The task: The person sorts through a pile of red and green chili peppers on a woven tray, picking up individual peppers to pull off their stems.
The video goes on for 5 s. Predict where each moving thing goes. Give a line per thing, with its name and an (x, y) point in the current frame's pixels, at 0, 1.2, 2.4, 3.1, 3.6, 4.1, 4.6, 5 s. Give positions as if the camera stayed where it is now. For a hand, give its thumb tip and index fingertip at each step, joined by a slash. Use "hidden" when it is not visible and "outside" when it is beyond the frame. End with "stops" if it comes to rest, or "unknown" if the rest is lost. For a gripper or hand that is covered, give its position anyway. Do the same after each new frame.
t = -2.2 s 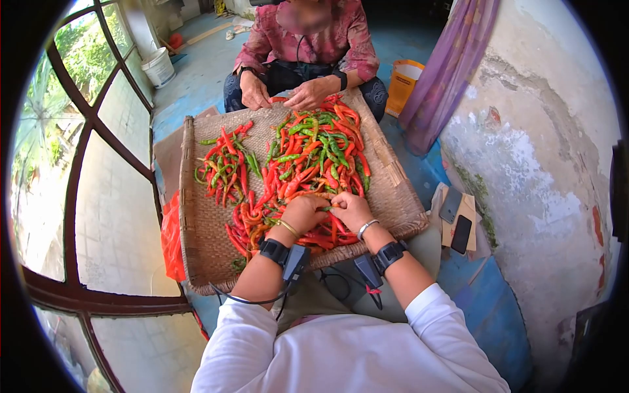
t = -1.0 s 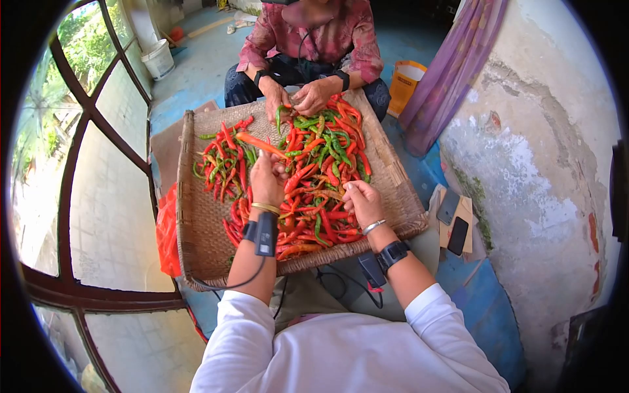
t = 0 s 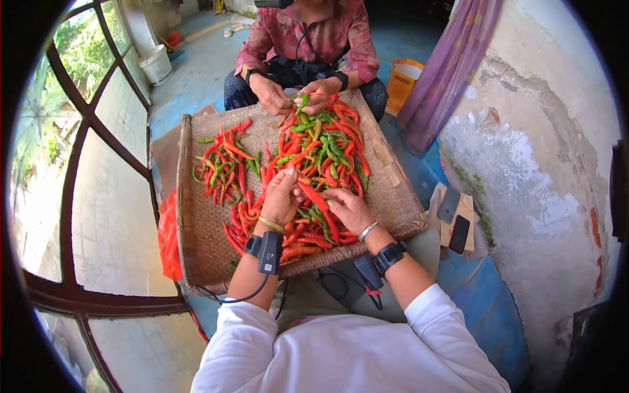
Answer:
thick orange-red chili pepper: (313, 196) (323, 190) (223, 172) (223, 172) (223, 172) (223, 172) (223, 172) hidden
curved green chili pepper: hidden hidden (321, 219) (332, 205) (322, 199) (249, 172) hidden hidden
slim red chili pepper: hidden (331, 226) (331, 226) (331, 226) (331, 226) (331, 226) (334, 222) (341, 203)
left hand: (295, 170)/(299, 177) (306, 174)/(305, 175) (303, 185)/(298, 170) (320, 201)/(321, 194) (321, 188)/(324, 192) (313, 187)/(315, 194) (331, 208)/(330, 196) (335, 217)/(333, 214)
right hand: (329, 201)/(326, 193) (336, 195)/(331, 191) (353, 183)/(346, 188) (339, 189)/(333, 191) (330, 202)/(327, 206) (329, 206)/(331, 203) (334, 206)/(331, 202) (352, 185)/(346, 192)

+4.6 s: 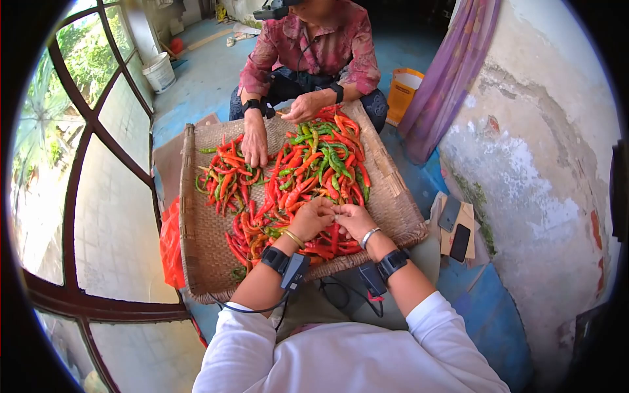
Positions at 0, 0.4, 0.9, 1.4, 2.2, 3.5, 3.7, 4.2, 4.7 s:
slim red chili pepper: (335, 232) (342, 213) (204, 166) (204, 166) (204, 166) (204, 166) (204, 166) hidden hidden
long red chili pepper: hidden hidden hidden hidden (309, 185) (252, 168) stops
left hand: (332, 218)/(332, 207) (336, 228)/(334, 224) (331, 228)/(331, 220) (323, 226)/(324, 223) (315, 193)/(313, 198) (301, 180)/(301, 177) (303, 185)/(300, 182) (327, 237)/(333, 227) (323, 231)/(325, 226)
right hand: (335, 216)/(333, 212) (353, 196)/(347, 203) (352, 197)/(345, 204) (355, 196)/(351, 201) (329, 214)/(329, 221) (348, 198)/(344, 206) (346, 200)/(342, 208) (339, 209)/(338, 215) (339, 209)/(338, 214)

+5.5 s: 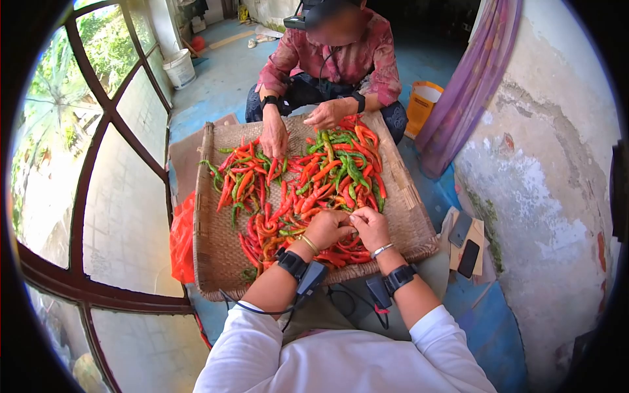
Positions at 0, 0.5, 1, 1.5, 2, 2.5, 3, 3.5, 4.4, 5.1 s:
curved orange chili pepper: (346, 222) (293, 159) hidden hidden hidden hidden hidden hidden hidden hidden
light green chili pepper: hidden hidden hidden (349, 216) (278, 174) (278, 174) (278, 174) hidden hidden hidden
small yellow-green chili pepper: hidden hidden hidden hidden hidden hidden (344, 213) (335, 203) hidden hidden
left hand: (351, 231)/(349, 224) (305, 178)/(314, 182) (337, 238)/(343, 232) (349, 221)/(352, 219) (327, 220)/(331, 214) (333, 226)/(332, 223) (345, 218)/(342, 217) (344, 209)/(343, 221) (341, 234)/(342, 229) (336, 204)/(339, 207)
right hand: (352, 216)/(353, 214) (368, 205)/(362, 210) (359, 214)/(356, 217) (360, 210)/(356, 219) (365, 208)/(359, 215) (362, 211)/(359, 218) (354, 214)/(351, 211) (348, 221)/(344, 212) (360, 212)/(356, 213) (343, 230)/(341, 227)

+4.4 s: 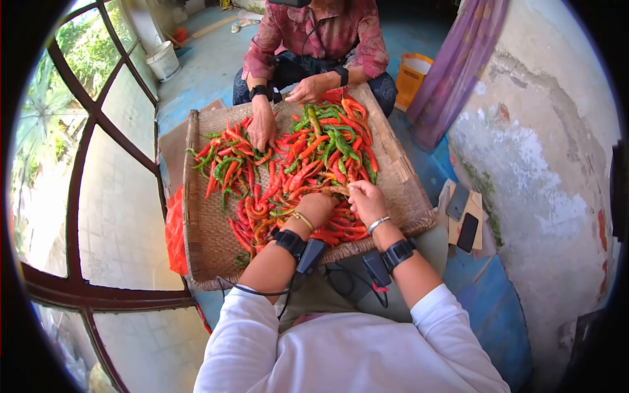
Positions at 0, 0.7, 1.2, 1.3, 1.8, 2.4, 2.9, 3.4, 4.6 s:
tapered orange-red chili pepper: hidden (329, 188) (252, 156) stops
olive green chili pepper: hidden hidden hidden hidden (317, 184) (332, 189) hidden hidden hidden
left hand: (333, 211)/(333, 206) (325, 180)/(328, 183) (289, 163)/(295, 167) (318, 187)/(315, 188) (317, 187)/(315, 191) (320, 179)/(325, 182) (311, 174)/(317, 174) (300, 214)/(299, 210) (313, 222)/(305, 214)
right hand: (350, 187)/(347, 189) (333, 207)/(332, 204) (339, 197)/(338, 194) (339, 198)/(338, 196) (337, 201)/(336, 199) (337, 203)/(334, 191) (343, 193)/(340, 176) (338, 199)/(335, 193) (336, 204)/(336, 202)

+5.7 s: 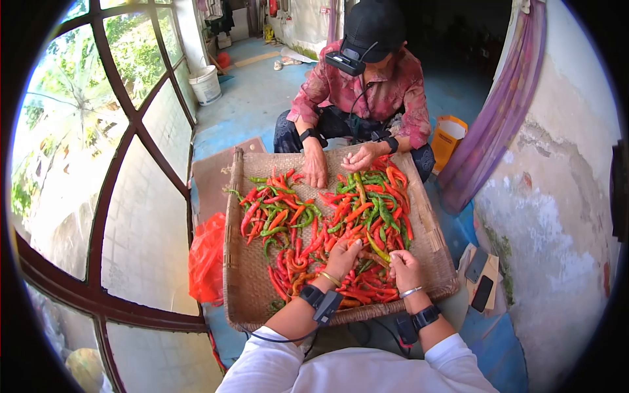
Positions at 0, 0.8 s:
short orange chili pepper: (354, 241) (380, 259)
left hand: (359, 241)/(362, 248) (379, 271)/(376, 263)

